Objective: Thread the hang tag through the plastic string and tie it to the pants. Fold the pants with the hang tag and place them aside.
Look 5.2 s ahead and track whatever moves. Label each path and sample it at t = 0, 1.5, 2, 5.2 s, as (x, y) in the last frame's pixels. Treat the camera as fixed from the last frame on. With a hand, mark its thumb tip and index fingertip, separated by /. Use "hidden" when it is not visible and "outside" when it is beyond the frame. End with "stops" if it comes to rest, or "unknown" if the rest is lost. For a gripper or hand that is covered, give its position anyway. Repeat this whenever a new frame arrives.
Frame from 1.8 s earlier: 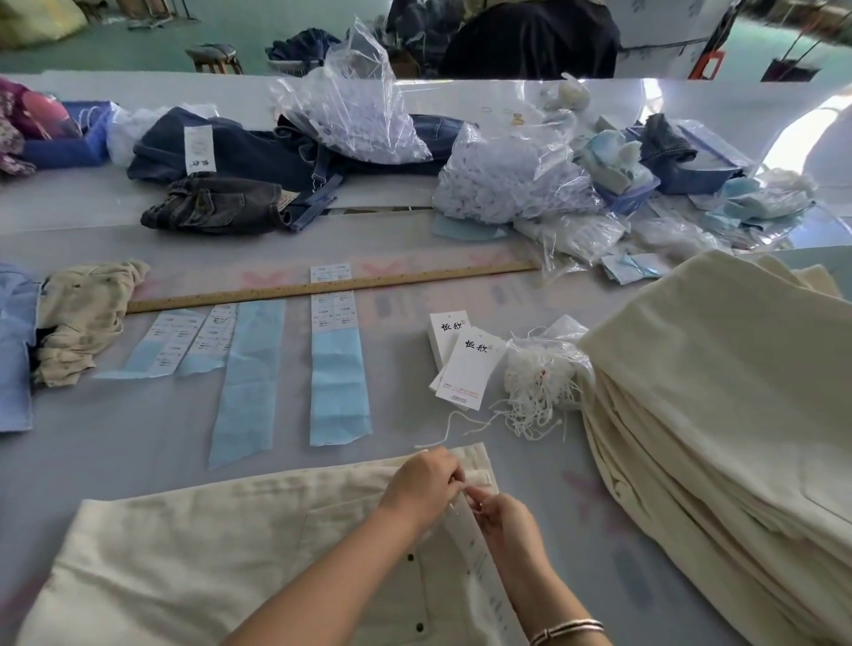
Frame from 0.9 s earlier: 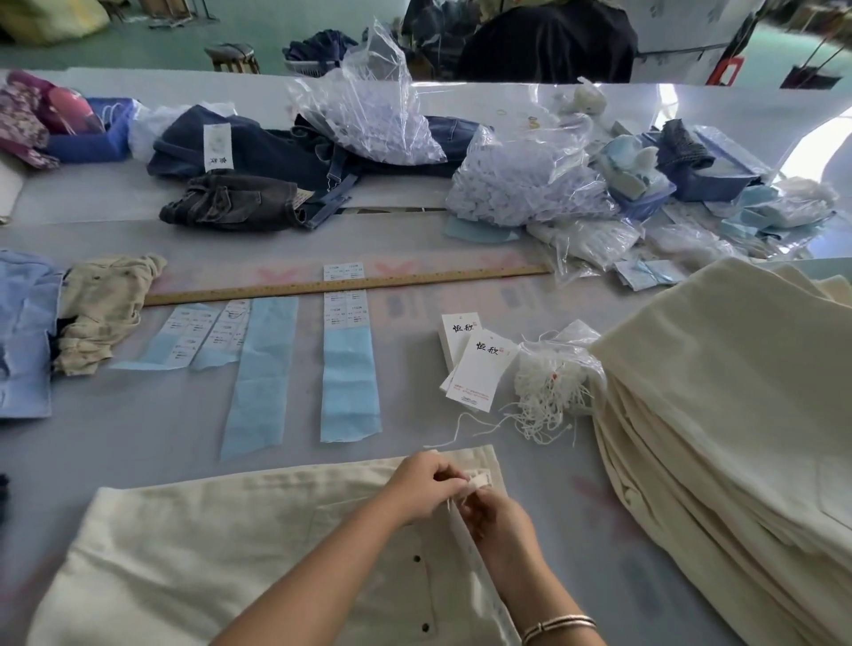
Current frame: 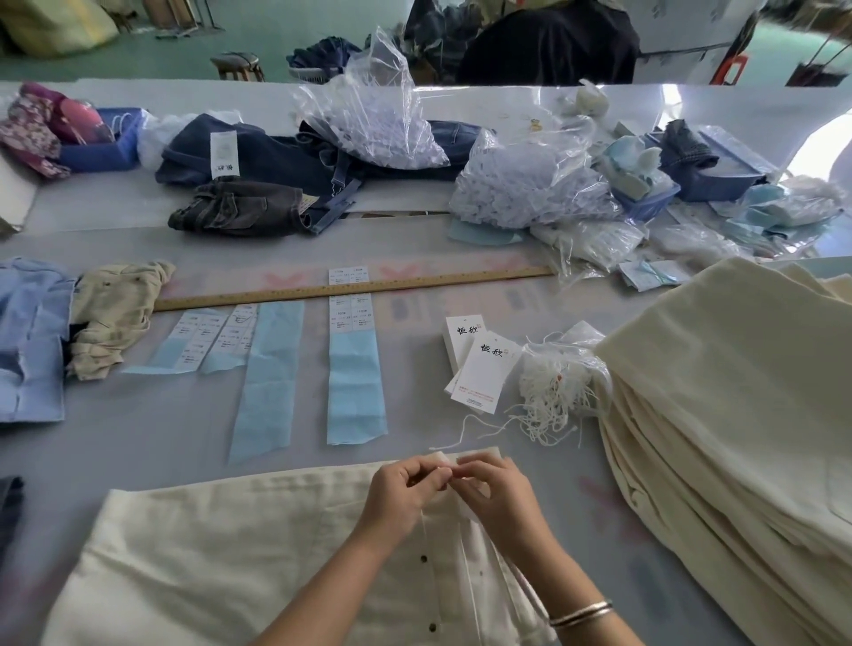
left hand: (449, 472)/(458, 470) (421, 482)/(429, 485) (423, 485)/(429, 487) outside
right hand: (447, 480)/(444, 473) (428, 474)/(426, 478) (432, 477)/(431, 479) unknown

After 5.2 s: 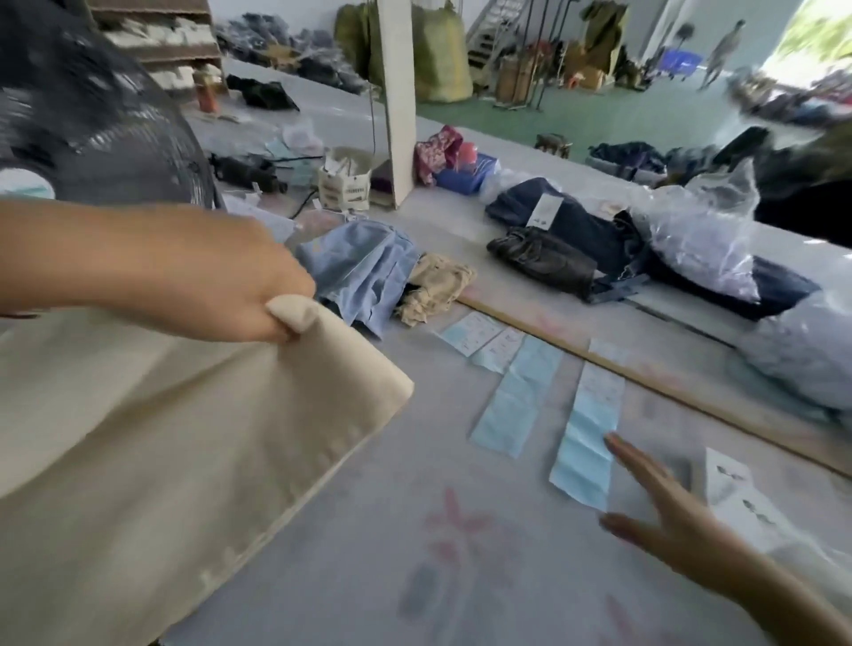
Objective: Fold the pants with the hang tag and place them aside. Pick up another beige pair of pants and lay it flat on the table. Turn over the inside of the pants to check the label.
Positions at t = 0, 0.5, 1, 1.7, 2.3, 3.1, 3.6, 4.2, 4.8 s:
beige pants: (160, 466) (394, 556) (549, 615) (527, 598) (505, 574) (501, 578) (505, 580) (513, 582) (524, 597)

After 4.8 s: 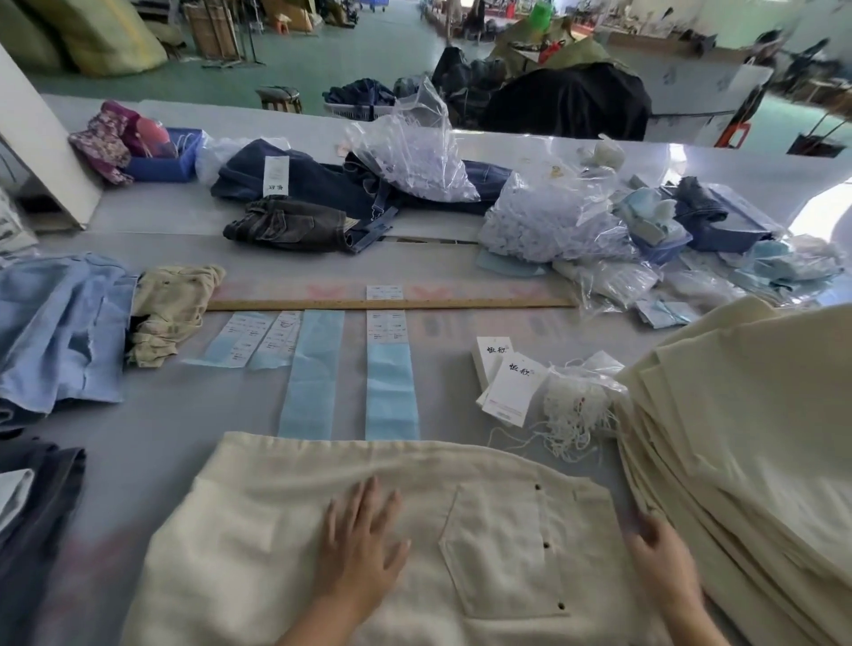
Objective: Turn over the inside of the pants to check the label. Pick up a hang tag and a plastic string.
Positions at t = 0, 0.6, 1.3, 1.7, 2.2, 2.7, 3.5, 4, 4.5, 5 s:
beige pants: (399, 546) (372, 544) stops
white hang tag: (514, 389) (514, 389) (513, 384) (512, 383) (516, 381) (512, 390) (373, 404) (383, 402) stops
left hand: (409, 547)/(396, 513) (400, 559)/(396, 517) (400, 557)/(398, 517) (402, 549)/(401, 518) (498, 416)/(500, 376) (491, 431)/(503, 400) (360, 376)/(359, 390) (379, 363)/(381, 348) (381, 376)/(383, 366) (380, 381)/(383, 370)
right hand: (621, 540)/(633, 523) (496, 417)/(499, 403) (505, 398)/(510, 409) (494, 408)/(508, 409) (505, 381)/(524, 389) (606, 323)/(606, 332) (397, 353)/(392, 351) (379, 337)/(377, 334) (380, 345)/(371, 337) (382, 344)/(385, 346)

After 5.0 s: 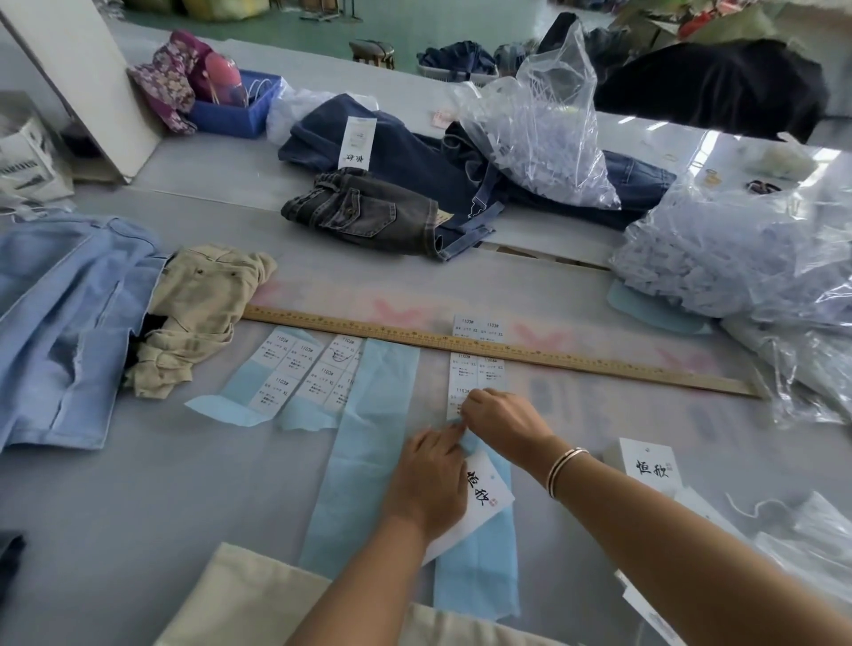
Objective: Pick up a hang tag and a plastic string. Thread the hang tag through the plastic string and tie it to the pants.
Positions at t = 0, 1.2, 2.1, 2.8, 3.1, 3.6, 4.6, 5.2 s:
white hang tag: (466, 506) (467, 509) outside outside outside outside outside outside
small white sticker label: (461, 404) (529, 356) outside outside outside outside outside outside
left hand: (461, 478)/(466, 459) (456, 470)/(461, 467) (406, 614)/(421, 630) outside outside outside outside outside
right hand: (469, 415)/(472, 418) (548, 334)/(538, 341) outside outside outside outside outside outside

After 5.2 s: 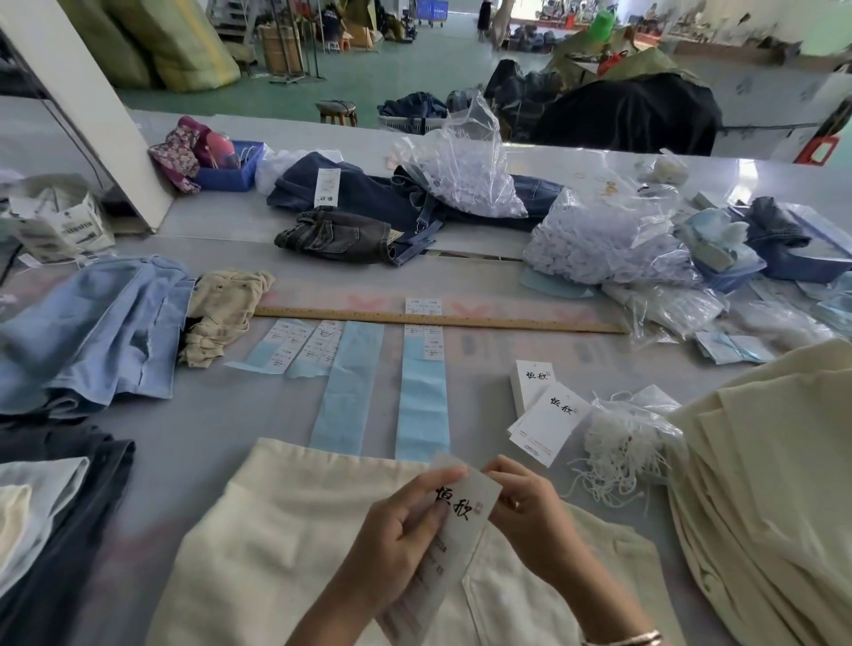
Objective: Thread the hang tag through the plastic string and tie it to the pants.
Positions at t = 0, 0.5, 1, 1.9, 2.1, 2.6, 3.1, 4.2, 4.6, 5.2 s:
white hang tag: (437, 549) (447, 558) (494, 598) (551, 611) (571, 614) (603, 613) (584, 621) (587, 603) stops
small white sticker label: (433, 559) (445, 564) (496, 621) (549, 613) (564, 619) (565, 621) (566, 623) (574, 606) stops
thin white plastic string: (482, 473) (478, 481) (494, 530) (578, 538) (574, 558) (629, 562) (630, 555) (606, 527) (601, 519) (597, 533)
left hand: (444, 501)/(467, 474) (459, 512)/(480, 480) (462, 518)/(508, 538) (520, 556)/(535, 552) (524, 550)/(531, 540) (624, 535)/(621, 529) (630, 546)/(625, 546) (594, 515)/(602, 504) (590, 512)/(597, 524) (596, 535)/(594, 539)
right hand: (464, 494)/(463, 502) (482, 516)/(449, 501) (500, 524)/(504, 559) (595, 539)/(591, 538) (626, 565)/(621, 554) (640, 578)/(637, 563) (631, 561)/(629, 555) (613, 535)/(612, 538) (606, 535)/(600, 528) (600, 538)/(592, 532)

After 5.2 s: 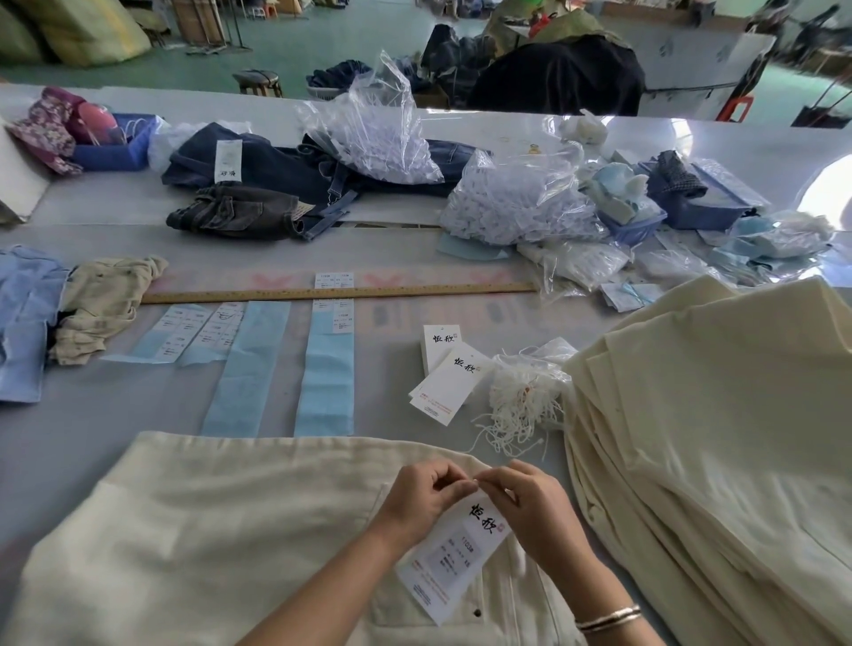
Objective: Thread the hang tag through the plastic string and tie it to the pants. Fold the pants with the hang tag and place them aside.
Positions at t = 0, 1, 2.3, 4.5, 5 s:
beige pants: (300, 546) (300, 546) (324, 547) hidden hidden
white hang tag: (453, 553) (453, 551) (465, 536) hidden hidden
left hand: (477, 483)/(473, 487) (476, 486)/(467, 489) (121, 535)/(47, 547) outside unknown
right hand: (478, 485)/(472, 481) (474, 490)/(470, 490) (353, 541)/(341, 520) outside unknown

